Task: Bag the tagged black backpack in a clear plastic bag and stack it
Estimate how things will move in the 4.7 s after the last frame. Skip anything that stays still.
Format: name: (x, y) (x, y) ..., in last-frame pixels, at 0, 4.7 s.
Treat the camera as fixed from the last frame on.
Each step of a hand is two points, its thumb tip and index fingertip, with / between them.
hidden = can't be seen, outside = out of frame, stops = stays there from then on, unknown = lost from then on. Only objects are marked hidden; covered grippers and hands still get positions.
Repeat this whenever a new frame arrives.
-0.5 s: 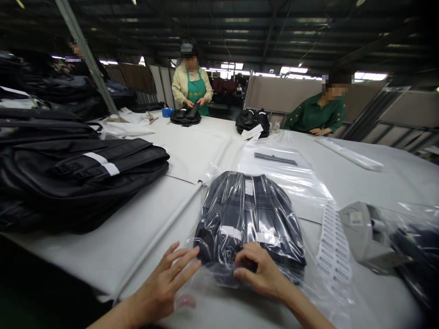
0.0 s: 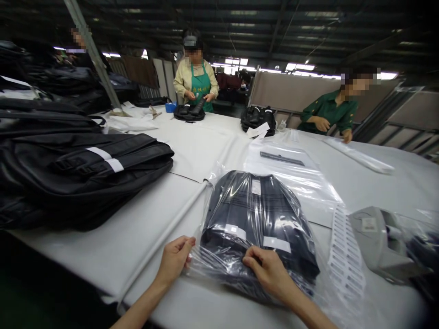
left hand: (196, 239)/(194, 249) (212, 271)/(228, 258)
right hand: (246, 257)/(249, 267) (376, 270)/(379, 273)

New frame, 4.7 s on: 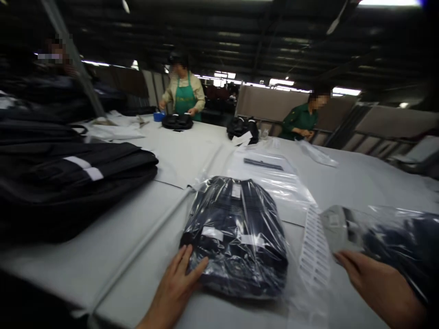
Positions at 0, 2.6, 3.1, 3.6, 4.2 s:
black backpack in clear plastic bag: (235, 236) (194, 249) (199, 244) (200, 232) (200, 232)
strip of white barcode stickers: (314, 249) (314, 249) (314, 249) (314, 249) (335, 271)
left hand: (188, 277)/(203, 262) (277, 276)/(284, 254) (174, 241)/(173, 223) unknown

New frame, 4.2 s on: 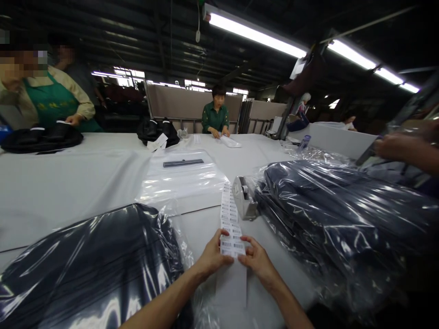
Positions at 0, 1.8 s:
strip of white barcode stickers: (231, 238) (209, 230)
left hand: (233, 262)/(228, 237) (189, 256)/(193, 239)
right hand: (238, 254)/(241, 239) (213, 222)/(215, 215)

